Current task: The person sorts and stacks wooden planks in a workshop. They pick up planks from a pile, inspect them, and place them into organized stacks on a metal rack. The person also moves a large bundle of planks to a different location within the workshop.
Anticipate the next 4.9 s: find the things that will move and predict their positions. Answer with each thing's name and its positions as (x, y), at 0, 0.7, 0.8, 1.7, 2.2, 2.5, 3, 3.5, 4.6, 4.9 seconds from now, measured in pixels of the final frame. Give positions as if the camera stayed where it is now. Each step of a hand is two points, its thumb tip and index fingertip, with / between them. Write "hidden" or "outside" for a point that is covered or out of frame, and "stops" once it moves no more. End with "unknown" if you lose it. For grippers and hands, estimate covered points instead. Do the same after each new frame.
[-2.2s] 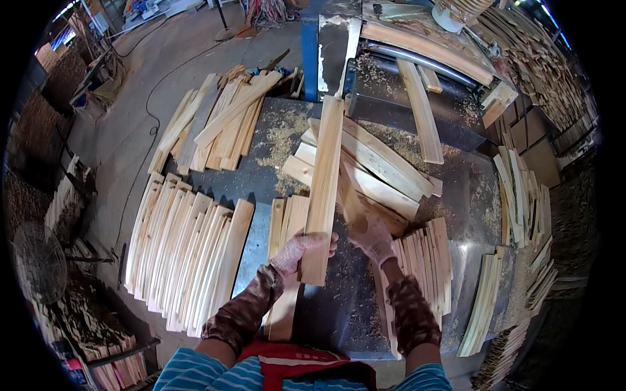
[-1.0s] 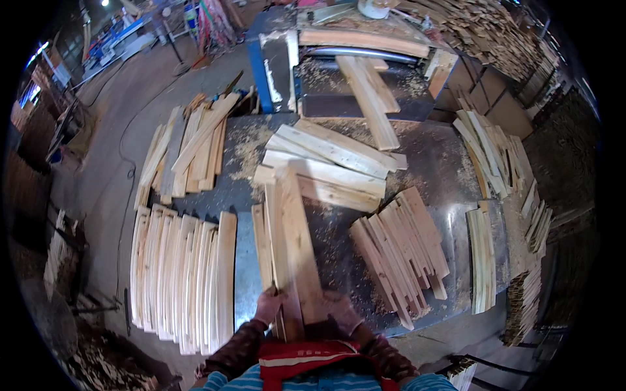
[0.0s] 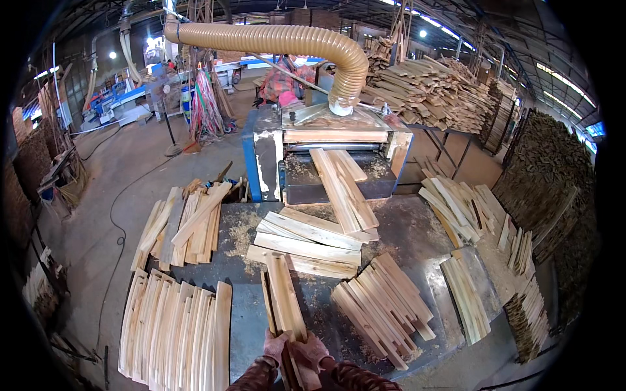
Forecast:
pale wooden plank: (279, 308) (299, 320) (299, 317) (304, 320) stops
tan wooden plank: (291, 308) (309, 318) (308, 315) (311, 320) stops
brown wooden plank: (274, 313) (292, 326) (293, 323) (296, 319) stops
golden wooden plank: (268, 313) (287, 325) (287, 322) (300, 312) stops
yellowish wooden plank: (350, 166) (350, 166) (350, 166) (350, 166) (351, 202) (347, 230) (346, 228) (334, 252) (355, 262) (360, 258)
brown wooden slat: hidden (350, 150) (350, 150) (350, 150) (350, 150) (350, 150) (358, 170) (350, 219) (202, 209) (202, 209)
left hand: (288, 331)/(282, 327) (302, 352)/(292, 347) (300, 348)/(290, 343) (277, 318)/(263, 307) (314, 274)/(310, 263) (327, 263)/(324, 262) (345, 283)/(328, 266) (307, 288)/(297, 279) (308, 294)/(302, 281) (325, 301)/(315, 289)
right hand: (290, 342)/(307, 335) (309, 349)/(317, 352) (305, 345)/(314, 348) (388, 232)/(407, 225) (354, 246)/(353, 249) (355, 260)/(354, 260) (371, 202)/(378, 192) (346, 283)/(359, 270) (360, 269)/(366, 259) (359, 270)/(363, 257)

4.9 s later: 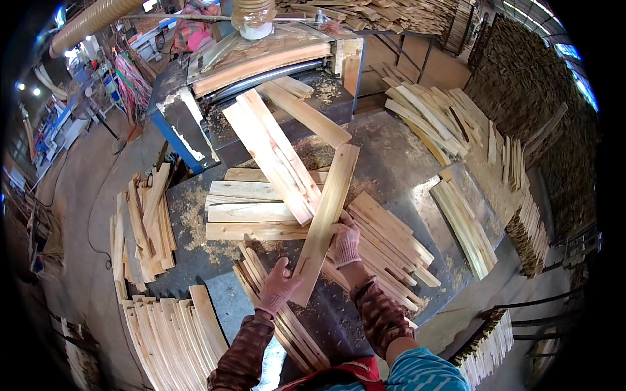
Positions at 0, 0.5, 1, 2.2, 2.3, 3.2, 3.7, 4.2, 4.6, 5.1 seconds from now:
wide cream wooden plank: (267, 164) (267, 164) (258, 166) (257, 229) (245, 255) (228, 350) (220, 335) (225, 343) stops
pink streaked wooden plank: (284, 156) (284, 156) (282, 157) (281, 201) (282, 229) (291, 300) (287, 305) stops
pinkish wooden plank: hidden hidden (272, 162) (261, 197) (247, 224) (217, 336) (211, 328) stops
yellowish wooden plank: (325, 225) (399, 214) (460, 216) (464, 226) stops
long pale wooden plank: (305, 115) (305, 115) (305, 115) (305, 115) (305, 115) (305, 115) (274, 170) (229, 262) (143, 213) (164, 222)
white knotted wooden plank: (293, 87) (293, 87) (293, 87) (293, 87) (293, 87) (293, 87) (293, 87) (293, 87) (293, 87) (262, 162)
tan knotted wooden plank: hidden hidden hidden hidden hidden (287, 93) (287, 93) (287, 93) (279, 116) (269, 139)
left hand: (302, 277)/(288, 262) (381, 288)/(371, 266) (295, 192)/(270, 193) (251, 254)/(267, 251) (254, 278)/(251, 271) (222, 359)/(209, 354) (230, 329)/(220, 320) (248, 267)/(249, 261) (154, 213)/(162, 212) (288, 182)/(288, 180)
right hand: (332, 227)/(332, 208) (389, 228)/(407, 203) (461, 218)/(462, 207) (294, 274)/(293, 273) (278, 295)/(280, 290) (320, 342)/(313, 322) (328, 194)/(335, 171) (306, 260)/(307, 239) (307, 145)/(318, 119) (312, 201)/(314, 165)

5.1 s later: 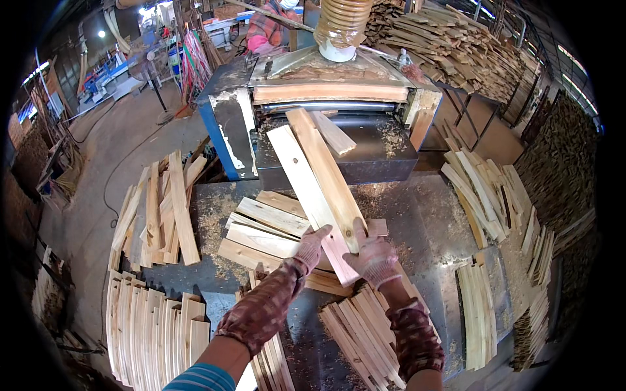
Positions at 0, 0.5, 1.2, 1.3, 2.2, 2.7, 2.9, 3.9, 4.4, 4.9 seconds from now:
white knotted wooden plank: (311, 200) (185, 182) (166, 268) stops
tan knotted wooden plank: (328, 181) (321, 206) (227, 269) (221, 276) (203, 292) (202, 337) (200, 332) stops
light wooden plank: (334, 132) (334, 132) (311, 155) (310, 157) (240, 270) (218, 331) (212, 340) stops
beige wooden plank: hidden (325, 140) (325, 140) (325, 140) (325, 140) (325, 167) (331, 173) (177, 220) (172, 211) (172, 211)
pale yellow wooden plank: (269, 242) (269, 242) (269, 242) (269, 242) (269, 242) (269, 242) (269, 242) (292, 246) (285, 248) (241, 286)
left hand: (329, 227)/(329, 223) (183, 195)/(180, 189) (243, 302)/(247, 295) (236, 307)/(240, 300) (220, 309)/(239, 294) (210, 369)/(201, 361) (209, 375)/(191, 366) (165, 223)/(153, 211) (269, 293)/(274, 284) (248, 310)/(256, 305)
right hand: (347, 257)/(362, 219) (326, 291)/(334, 265) (325, 202)/(346, 177) (325, 200)/(346, 176) (251, 344)/(271, 317) (343, 220)/(365, 189) (341, 227)/(357, 207) (343, 268)/(355, 246) (334, 262)/(341, 256) (320, 284)/(326, 266)

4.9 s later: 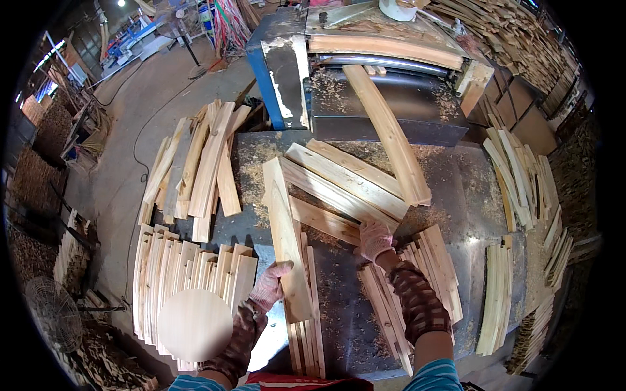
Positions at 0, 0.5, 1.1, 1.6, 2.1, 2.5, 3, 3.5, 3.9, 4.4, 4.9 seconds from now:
long cream wooden plank: (388, 134) (388, 134) (388, 134) (388, 134) (388, 134) (358, 136) (333, 280) (323, 312) stops
pale yellow wooden plank: (287, 239) (271, 257) (261, 278) (287, 303) (284, 333) stops
golden knotted wooden plank: (325, 221) (325, 212) (334, 285) (337, 272) (301, 239) (297, 221) (298, 234) (246, 228) (193, 154) stops
split wooden plank: (376, 70) (376, 70) (376, 70) (376, 70) (376, 70) (376, 70) (376, 70) (376, 70) (374, 138) (272, 265) (208, 163)
orange wooden plank: hidden hidden hidden hidden (390, 93) (390, 93) (390, 93) (390, 93) (390, 93) (390, 93) (388, 135)
left hand: (288, 265)/(296, 260) (277, 283)/(282, 275) (267, 281)/(275, 272) (293, 338)/(290, 327) (300, 258)/(316, 249) (279, 223)/(311, 227) (292, 262)/(299, 257) (225, 246)/(230, 238) (221, 168)/(234, 166) (256, 240)/(257, 234) (227, 189)/(231, 192)
right hand: (359, 241)/(367, 224) (354, 238)/(366, 215) (361, 294)/(333, 297) (367, 292)/(335, 297) (343, 266)/(343, 248) (371, 207)/(395, 185) (334, 340)/(337, 325) (373, 277)/(369, 267) (383, 194)/(384, 188) (357, 294)/(348, 286) (406, 185)/(402, 183)

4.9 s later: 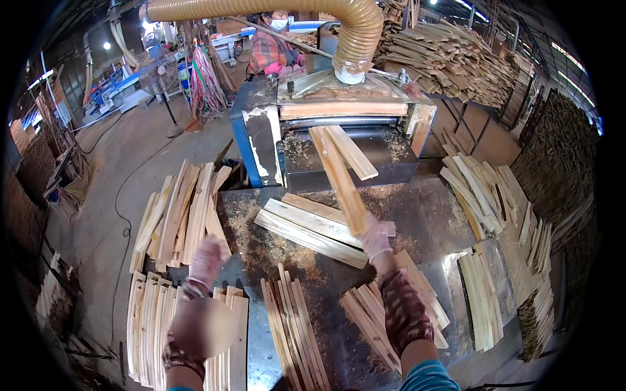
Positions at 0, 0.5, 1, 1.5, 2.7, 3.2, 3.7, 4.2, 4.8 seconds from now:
orange wooden plank: (339, 181) (290, 239) (270, 324) (274, 324) (274, 324) (274, 324) hidden hidden hidden
yellow grained wooden plank: (351, 152) (351, 152) (347, 173) (338, 244) (267, 319) (266, 316) (262, 331) stops
wide beige wooden plank: hidden hidden (339, 139) (339, 139) (339, 139) (339, 139) (331, 178) (330, 274) (327, 305)
whitish wooden plank: (311, 239) (311, 239) (311, 239) (311, 239) (311, 239) (294, 233) (259, 258) (241, 279) (236, 343)
left hand: (216, 237)/(219, 240) (289, 280)/(286, 269) (276, 361)/(270, 352) (270, 317)/(250, 307) (284, 328)/(261, 321) (277, 313)/(256, 299) (274, 266)/(282, 260) (249, 286)/(256, 285) (232, 370)/(216, 362)
right hand: (365, 220)/(362, 219) (337, 246)/(342, 237) (357, 220)/(373, 199) (361, 295)/(335, 293) (335, 276)/(342, 268) (331, 270)/(345, 254) (375, 202)/(361, 204) (354, 311)/(354, 311) (349, 338)/(340, 341)

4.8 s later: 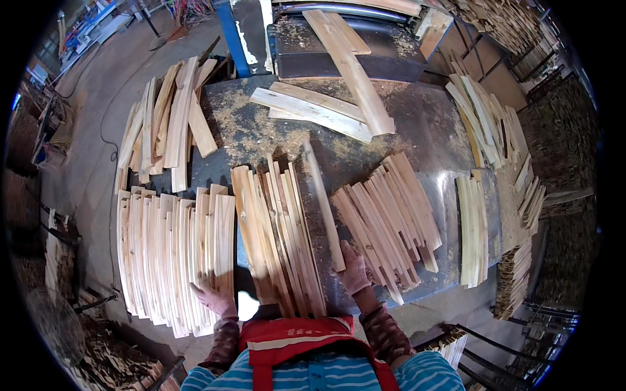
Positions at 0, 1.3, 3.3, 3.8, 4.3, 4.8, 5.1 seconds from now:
wide beige wooden plank: (323, 203) (303, 233) stops
whitish wooden plank: (224, 249) (231, 247) (215, 240) (215, 240) (215, 240) (215, 240) hidden
long pinkish knotted plank: (352, 73) (316, 63) (225, 238) (234, 222) stops
long golden wooden plank: (349, 34) (349, 34) (349, 34) (349, 34) (195, 122) (176, 109) (176, 109)
white streaked wooden plank: (311, 113) (311, 113) (311, 113) (309, 108) (298, 107) (307, 225) (313, 217)
left hand: (221, 281)/(205, 273) (242, 257)/(224, 244) (246, 257)/(247, 251) (216, 247)/(215, 245) (222, 162)/(219, 166) (207, 164)/(213, 157) (265, 245)/(249, 240)
right hand: (343, 244)/(334, 247) (338, 143)/(360, 113) (271, 254)/(269, 239) (336, 145)/(348, 128) (338, 150)/(348, 141) (322, 285)/(329, 279) (335, 176)/(359, 153)

